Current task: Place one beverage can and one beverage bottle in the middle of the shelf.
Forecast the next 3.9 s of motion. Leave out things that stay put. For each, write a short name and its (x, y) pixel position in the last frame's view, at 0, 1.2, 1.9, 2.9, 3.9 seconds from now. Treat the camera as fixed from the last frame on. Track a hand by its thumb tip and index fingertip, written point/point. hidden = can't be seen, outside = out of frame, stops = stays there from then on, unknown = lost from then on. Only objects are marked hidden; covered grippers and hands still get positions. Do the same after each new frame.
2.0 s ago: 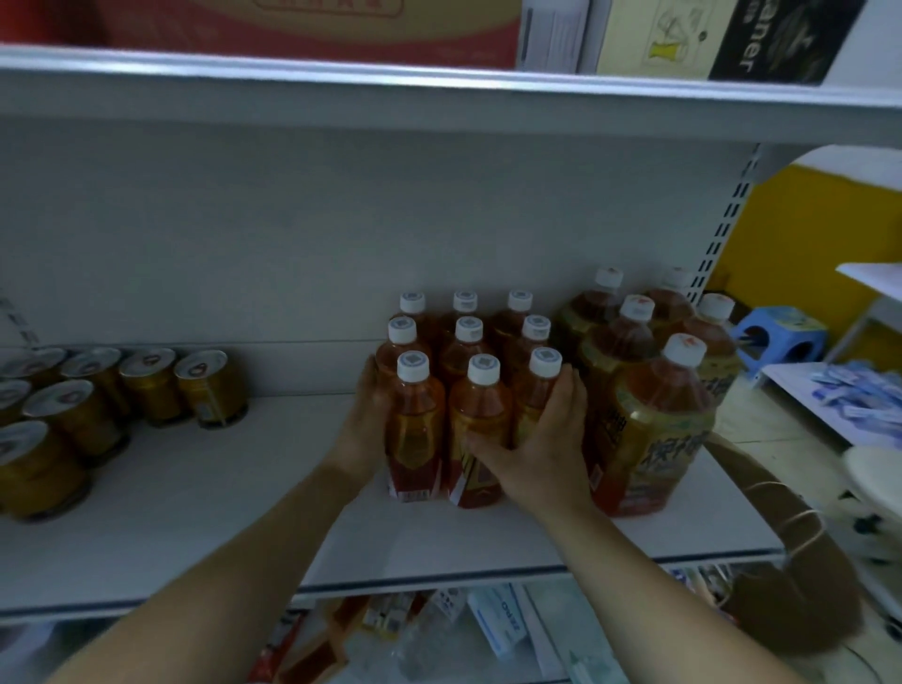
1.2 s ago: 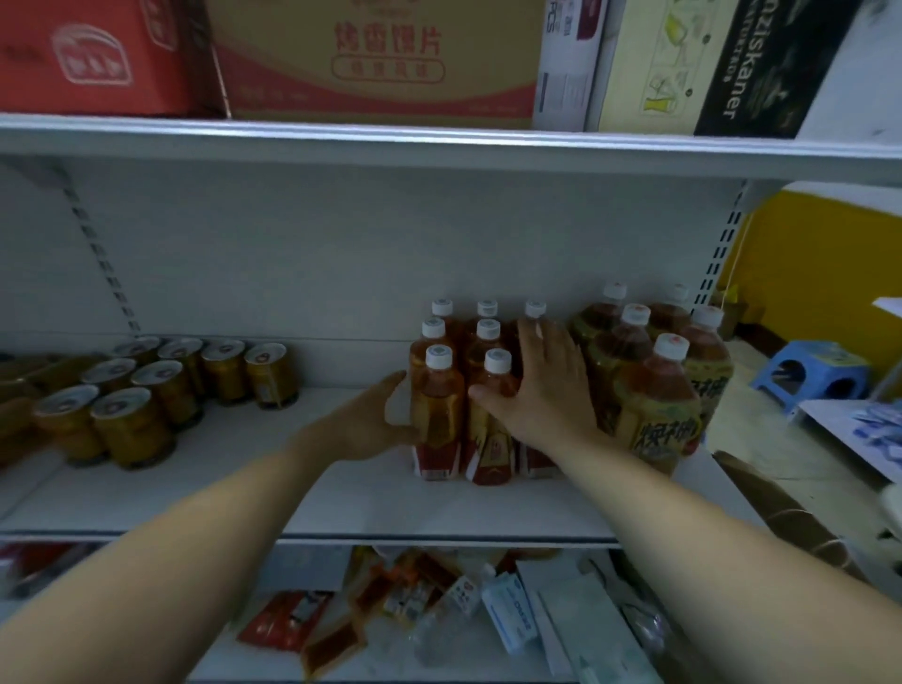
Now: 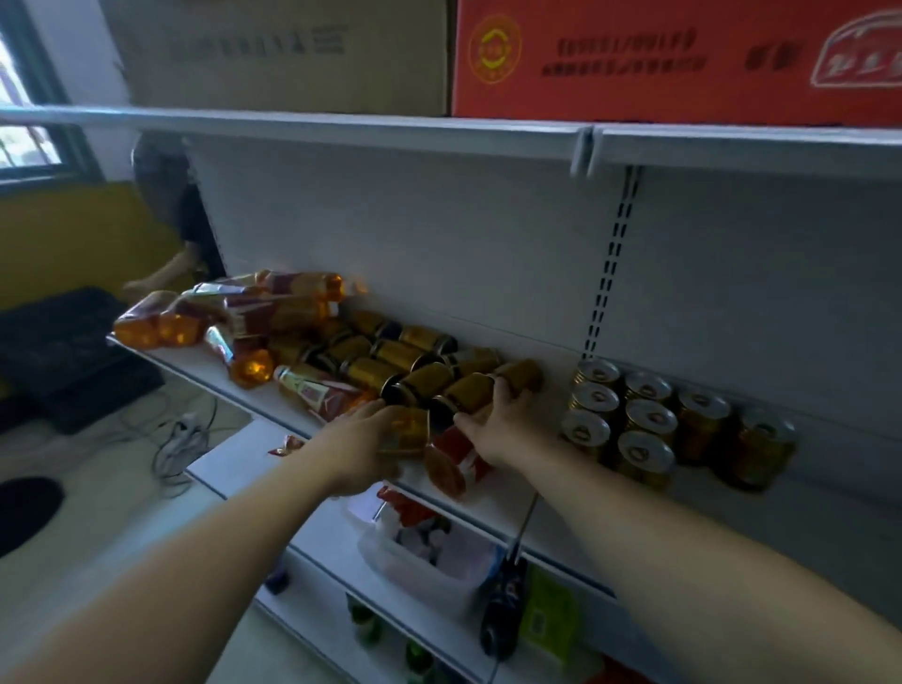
gold beverage can: (403, 430) (490, 446) (766, 558) hidden (704, 461)
tea bottle with red and gold label: (458, 454) (614, 502) outside outside outside
left hand: (403, 464)/(403, 398) (503, 475)/(515, 410) (768, 570)/(764, 477) (766, 505)/(766, 431) outside
right hand: (452, 412)/(502, 373) (636, 470)/(683, 477) outside outside outside

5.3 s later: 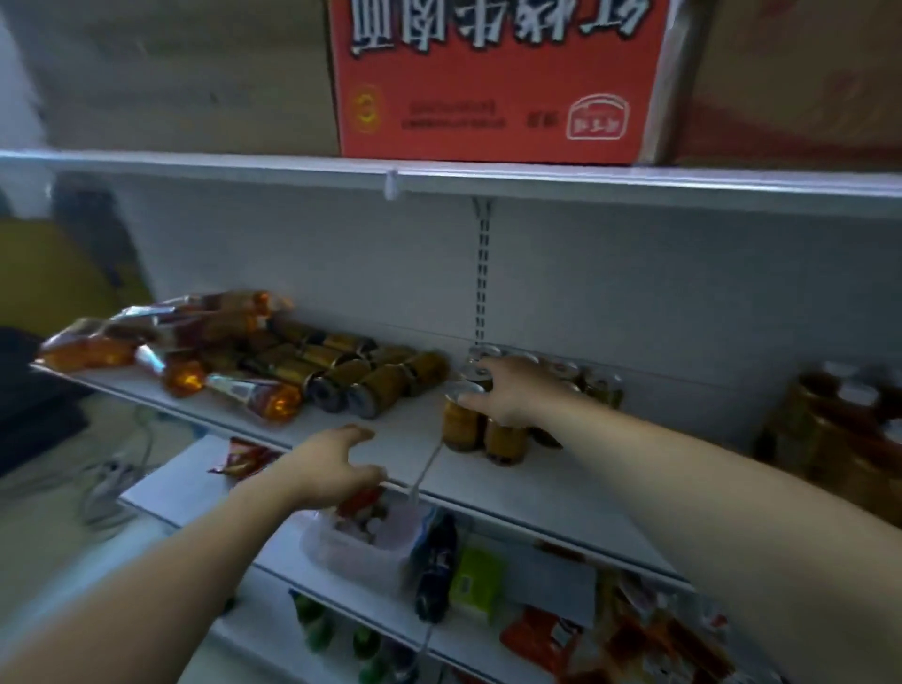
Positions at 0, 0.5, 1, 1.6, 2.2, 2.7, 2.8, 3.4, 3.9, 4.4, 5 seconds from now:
tea bottle with red and gold label: (257, 395) (248, 384) (256, 389) (237, 372) (426, 409) (472, 418) (477, 419) (631, 468) outside outside outside
gold beverage can: (376, 391) (374, 389) (379, 401) (391, 419) (565, 460) (555, 438) (553, 435) (551, 442) stops
left hand: (388, 470)/(372, 428) (266, 400)/(241, 387) (262, 370)/(220, 369) (280, 394)/(241, 337) (455, 449)/(437, 369) (492, 464)/(467, 381) (494, 464)/(474, 384) (638, 511)/(634, 435) outside/(860, 489) outside outside
right hand: (452, 394)/(475, 361) (353, 372)/(390, 356) (359, 391)/(379, 375) (355, 426)/(412, 394) (529, 468)/(571, 438) (524, 459)/(561, 417) (521, 453)/(556, 410) (809, 451)/(868, 410) outside outside outside

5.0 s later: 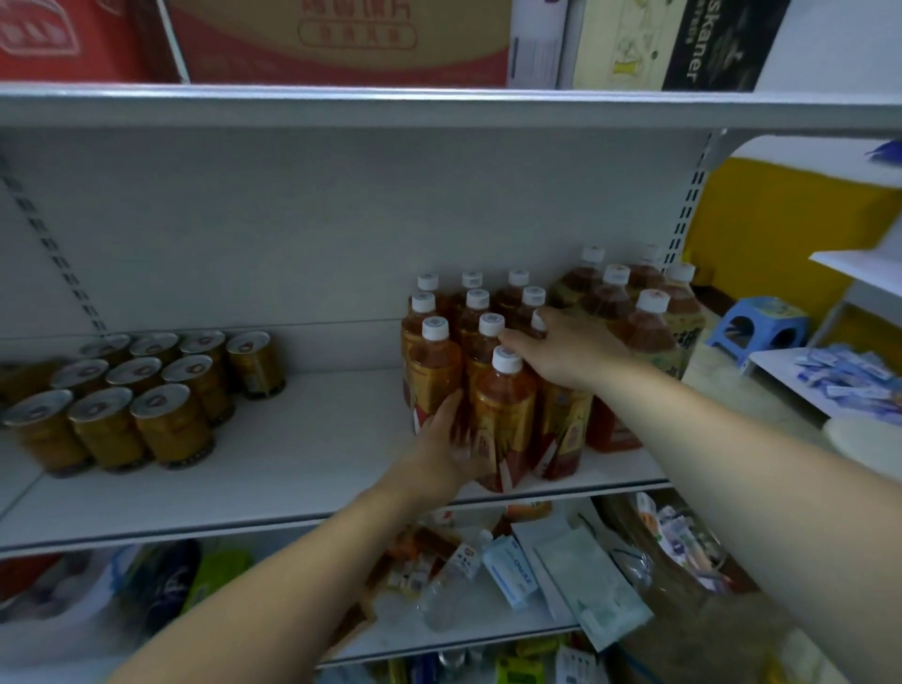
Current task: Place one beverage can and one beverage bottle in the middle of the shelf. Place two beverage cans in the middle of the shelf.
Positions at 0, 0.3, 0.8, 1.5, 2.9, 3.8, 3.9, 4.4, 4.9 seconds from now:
gold beverage can: outside outside outside outside outside (168, 374) (196, 374) (238, 389) (230, 369)
gold beverage can: outside outside outside outside outside (255, 372) (275, 372) (276, 402) (217, 416)
left hand: (496, 457)/(461, 382) (362, 424)/(348, 369) outside outside outside (176, 393)/(208, 355) (206, 388)/(233, 344) (249, 402)/(244, 352) (151, 385)/(140, 356)
right hand: (500, 327)/(534, 312) (388, 313)/(425, 305) outside outside outside (240, 391)/(259, 364) (259, 388)/(284, 360) (267, 429)/(279, 381) (204, 448)/(231, 387)

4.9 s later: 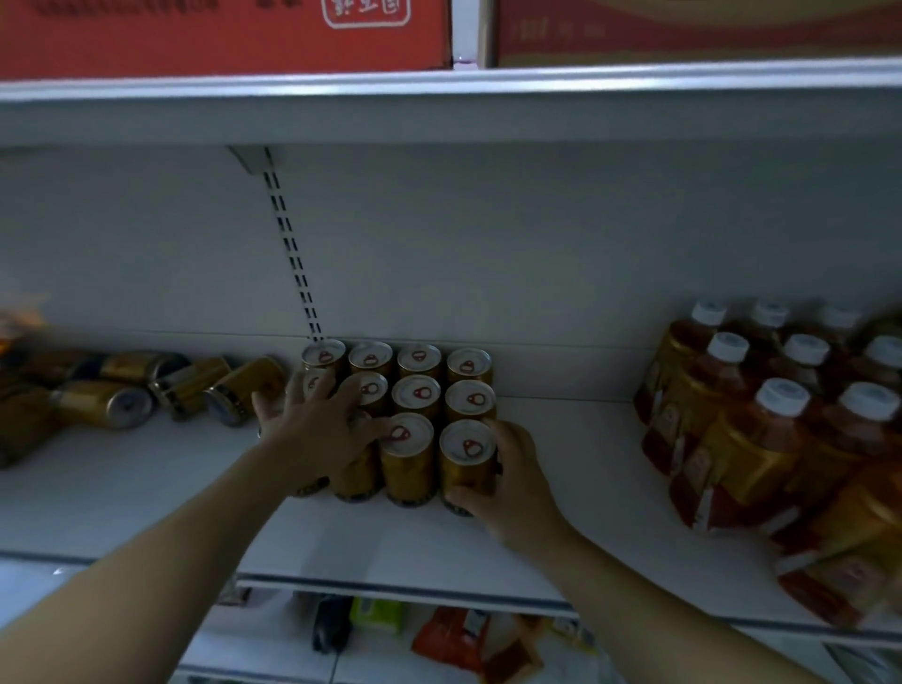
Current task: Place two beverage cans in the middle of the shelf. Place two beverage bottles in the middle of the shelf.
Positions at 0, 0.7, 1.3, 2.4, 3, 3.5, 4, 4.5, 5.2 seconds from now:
tea bottle with red and gold label: outside outside outside outside outside outside outside (480, 535) (648, 480)
tea bottle with red and gold label: outside outside outside outside outside outside hidden outside (782, 548)
left hand: (392, 415)/(362, 371) (281, 419)/(264, 366) outside outside outside outside outside/(103, 637) (516, 577)/(538, 509) (668, 512)/(660, 455)
right hand: (447, 496)/(470, 424) (308, 382)/(344, 336) outside outside outside outside unknown

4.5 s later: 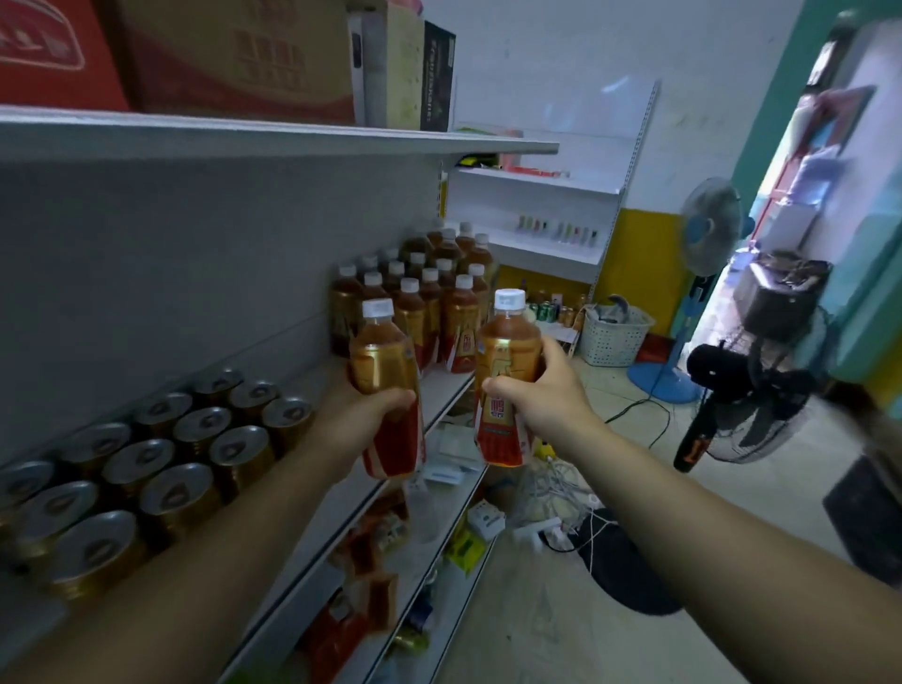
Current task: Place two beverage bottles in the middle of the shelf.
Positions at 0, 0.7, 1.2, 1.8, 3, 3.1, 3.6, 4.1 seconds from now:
tea bottle with red and gold label: (385, 391) (404, 343) (408, 355) (387, 355) (325, 319) stops
tea bottle with red and gold label: (506, 379) (452, 340) (447, 337) (448, 335) (448, 335) (448, 335) hidden hidden
left hand: (412, 391)/(392, 365) (413, 360)/(390, 341) (418, 369)/(367, 346) (403, 378)/(352, 352) (373, 353)/(320, 343) (375, 353)/(324, 340) (305, 431)/(246, 407) outside
right hand: (482, 382)/(509, 336) (442, 353)/(446, 318) (450, 349)/(444, 301) (453, 332)/(416, 285) (458, 322)/(414, 288) (458, 307)/(412, 290) (289, 360)/(252, 329) outside

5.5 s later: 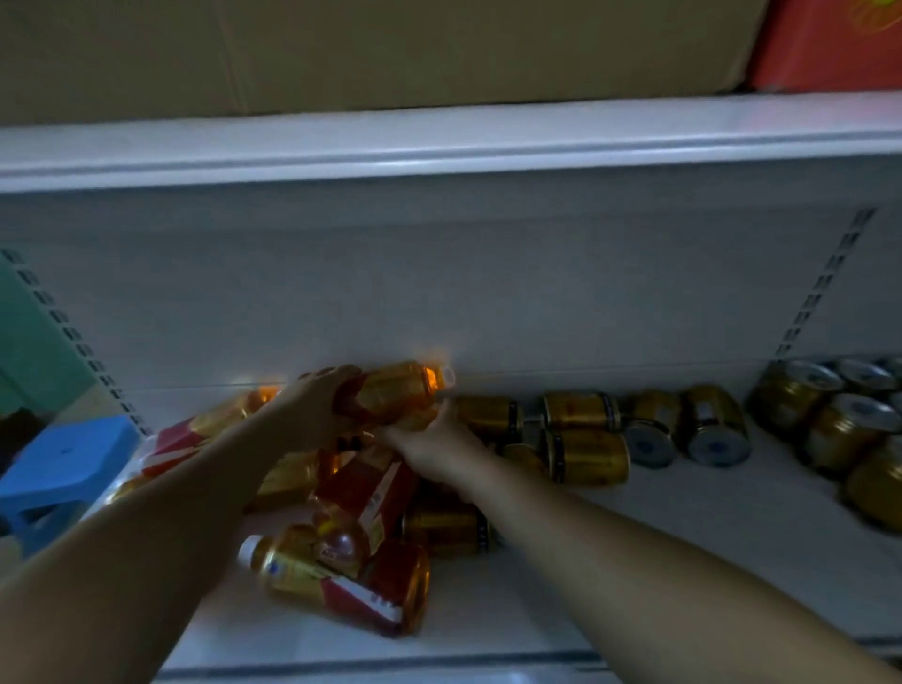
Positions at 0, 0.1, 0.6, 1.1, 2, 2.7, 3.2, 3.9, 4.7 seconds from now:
tea bottle with red and gold label: (390, 391) (382, 384) (496, 414) outside outside outside outside outside hidden
tea bottle with red and gold label: (371, 491) (386, 473) (667, 525) outside outside outside outside outside hidden
left hand: (369, 418)/(361, 364) (366, 416)/(355, 367) (479, 425)/(510, 410) outside outside outside outside outside outside
right hand: (369, 421)/(439, 391) (385, 413)/(433, 402) (735, 435)/(666, 435) outside outside outside outside outside outside

